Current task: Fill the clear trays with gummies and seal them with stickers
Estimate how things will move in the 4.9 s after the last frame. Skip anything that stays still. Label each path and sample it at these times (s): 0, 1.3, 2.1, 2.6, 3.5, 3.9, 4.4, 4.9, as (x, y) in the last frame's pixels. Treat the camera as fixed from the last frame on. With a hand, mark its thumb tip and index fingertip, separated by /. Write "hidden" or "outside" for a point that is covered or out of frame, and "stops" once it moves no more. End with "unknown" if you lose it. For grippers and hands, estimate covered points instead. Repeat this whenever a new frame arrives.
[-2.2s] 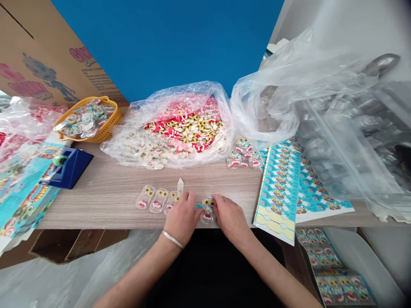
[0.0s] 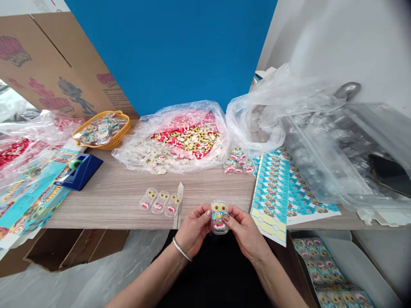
clear tray of gummies: (220, 217) (211, 173) stops
clear tray of gummies: (172, 204) (172, 204) (172, 204) (172, 204) (172, 205) (190, 214) (205, 210) (205, 210)
blue cartoon sticker: (219, 217) (211, 172) stops
blue cartoon sticker: hidden hidden (259, 214) (267, 213) (138, 194) (153, 196) (201, 212) (204, 211)
left hand: (214, 210)/(213, 212) (247, 220)/(247, 208) (262, 218)/(256, 214) (254, 220)/(263, 220) (137, 205)/(138, 208) (148, 206)/(151, 208) (195, 213)/(192, 221) (198, 209)/(197, 212)
right hand: (223, 215)/(221, 215) (268, 207)/(267, 201) (262, 213)/(257, 213) (272, 209)/(269, 212) (173, 219)/(174, 194) (189, 222)/(183, 202) (227, 202)/(222, 198) (211, 212)/(213, 208)

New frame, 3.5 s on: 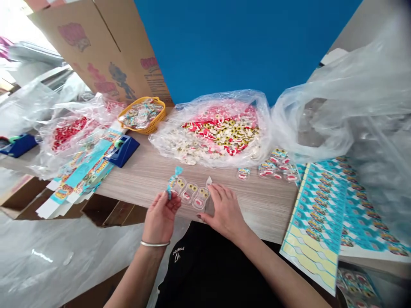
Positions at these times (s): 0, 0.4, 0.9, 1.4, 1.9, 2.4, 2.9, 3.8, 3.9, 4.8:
clear tray of gummies: (201, 198) (217, 210) (234, 210) (234, 210) (234, 210) (232, 211) (214, 223) (217, 216) (222, 215) (250, 215)
blue cartoon sticker: (173, 182) (187, 186) (235, 214) (234, 212) (234, 210) (232, 210) (212, 221) (218, 214) (223, 214) (247, 214)
left hand: (172, 193)/(172, 195) (181, 195)/(183, 198) (229, 214)/(224, 221) (228, 208)/(226, 211) (229, 206)/(220, 211) (226, 204)/(219, 209) (204, 227)/(199, 229) (219, 216)/(216, 218) (224, 215)/(222, 216) (259, 219)/(248, 213)
right hand: (202, 213)/(205, 188) (216, 219)/(212, 198) (265, 210)/(258, 203) (242, 215)/(244, 211) (243, 212)/(243, 203) (240, 212)/(239, 201) (222, 223)/(219, 214) (232, 221)/(231, 218) (238, 220)/(238, 224) (265, 215)/(257, 210)

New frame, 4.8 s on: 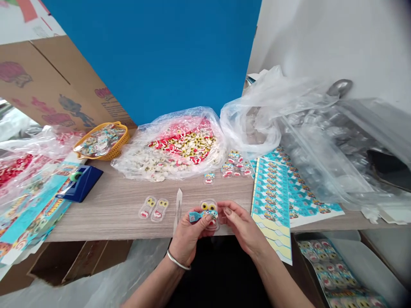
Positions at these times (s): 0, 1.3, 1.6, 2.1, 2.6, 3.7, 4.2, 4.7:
clear tray of gummies: (209, 215) (221, 176) (220, 184) (224, 181) stops
clear tray of gummies: (159, 210) (160, 206) (162, 207) (202, 197) stops
blue and yellow sticker sheet: (271, 203) (271, 203) (271, 203) (271, 203) (270, 200) (266, 203) (265, 201) (261, 208)
blue cartoon sticker: (207, 215) (222, 175) (222, 184) (223, 181) stops
blue cartoon sticker: hidden hidden hidden hidden hidden (268, 215) (259, 217) (279, 217)
left hand: (214, 216)/(208, 214) (165, 216)/(166, 209) (166, 217)/(166, 209) (235, 218)/(235, 205) (262, 218)/(256, 219) (251, 222)/(261, 217) (247, 206)/(262, 215) (235, 198)/(255, 213)
right hand: (219, 211)/(215, 209) (223, 176)/(226, 175) (223, 190)/(223, 189) (266, 205)/(263, 199) (264, 219)/(260, 216) (272, 211)/(269, 215) (265, 227)/(261, 221) (291, 232)/(292, 228)

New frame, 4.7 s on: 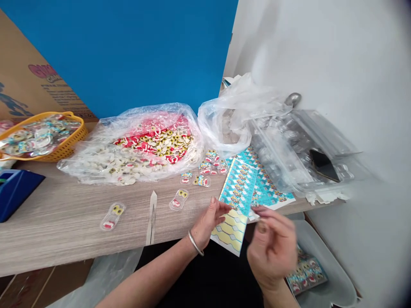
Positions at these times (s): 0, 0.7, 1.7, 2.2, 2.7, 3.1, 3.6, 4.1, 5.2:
clear tray of gummies: (179, 199) (179, 199) (177, 207) (158, 242) (155, 239) (160, 229) (179, 233) (172, 218) (186, 221)
blue cartoon sticker: (250, 211) (181, 211) (177, 206) (156, 243) (157, 237) (162, 227) (178, 231) (173, 219) (184, 222)
left hand: (212, 197)/(230, 209) (177, 211)/(176, 214) (171, 203)/(163, 199) (155, 242)/(158, 246) (156, 238)/(155, 242) (159, 229)/(160, 233) (178, 235)/(180, 233) (173, 221)/(168, 215) (171, 219)/(173, 223)
right hand: (260, 224)/(261, 220) (193, 208)/(191, 197) (184, 207)/(182, 200) (166, 236)/(162, 229) (166, 231)/(168, 220) (174, 223)/(179, 229) (174, 230)/(170, 230) (190, 220)/(188, 216) (190, 219)/(187, 223)

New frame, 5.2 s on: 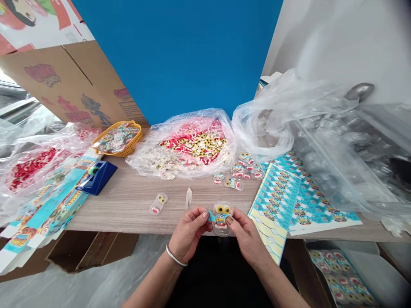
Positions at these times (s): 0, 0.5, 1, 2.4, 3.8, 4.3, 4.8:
clear tray of gummies: (222, 218) (214, 217) (239, 176) (238, 184) stops
clear tray of gummies: (159, 203) (159, 203) (159, 200) (229, 210) stops
blue and yellow sticker sheet: (274, 209) (274, 209) (274, 209) (279, 212) (275, 212) (287, 219) (287, 219)
blue cartoon sticker: (220, 219) (214, 218) (238, 174) (237, 182) stops
blue cartoon sticker: hidden hidden hidden (275, 219) (307, 218) (262, 202) (232, 217)
left hand: (209, 214)/(209, 218) (213, 214)/(215, 216) (161, 205)/(158, 197) (266, 218)/(263, 222) (272, 224)/(275, 220) (263, 211)/(262, 215) (229, 219)/(229, 222)
right hand: (227, 217)/(223, 220) (219, 216)/(215, 217) (240, 176)/(239, 175) (275, 222)/(271, 217) (323, 222)/(317, 221) (262, 230)/(256, 219) (238, 217)/(235, 208)

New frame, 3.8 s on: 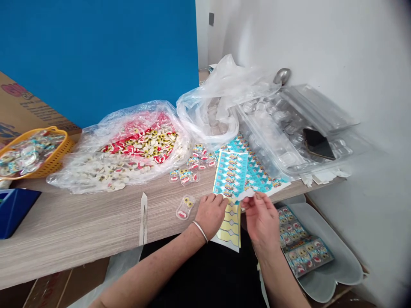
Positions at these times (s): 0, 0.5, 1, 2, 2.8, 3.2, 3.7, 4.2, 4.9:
clear tray of gummies: (186, 207) (186, 207) (186, 207) (185, 207) (149, 247) (147, 231) (166, 242) (164, 225) (173, 225)
blue and yellow sticker sheet: (229, 195) (240, 198) stops
blue cartoon sticker: (245, 196) (206, 193) (185, 214) (185, 205) (147, 247) (149, 229) (163, 238) (165, 223) (172, 225)
left hand: (225, 208)/(228, 203) (205, 201)/(207, 205) (181, 217)/(183, 219) (180, 204)/(175, 198) (146, 243)/(151, 246) (143, 230)/(147, 233) (162, 243)/(168, 245) (162, 223)/(163, 221) (160, 221)/(164, 227)
right hand: (255, 196)/(252, 196) (209, 219)/(200, 211) (191, 212)/(188, 203) (192, 207)/(191, 201) (156, 240)/(157, 227) (161, 228)/(170, 231) (165, 249)/(171, 242) (175, 216)/(178, 219) (174, 224)/(175, 226)

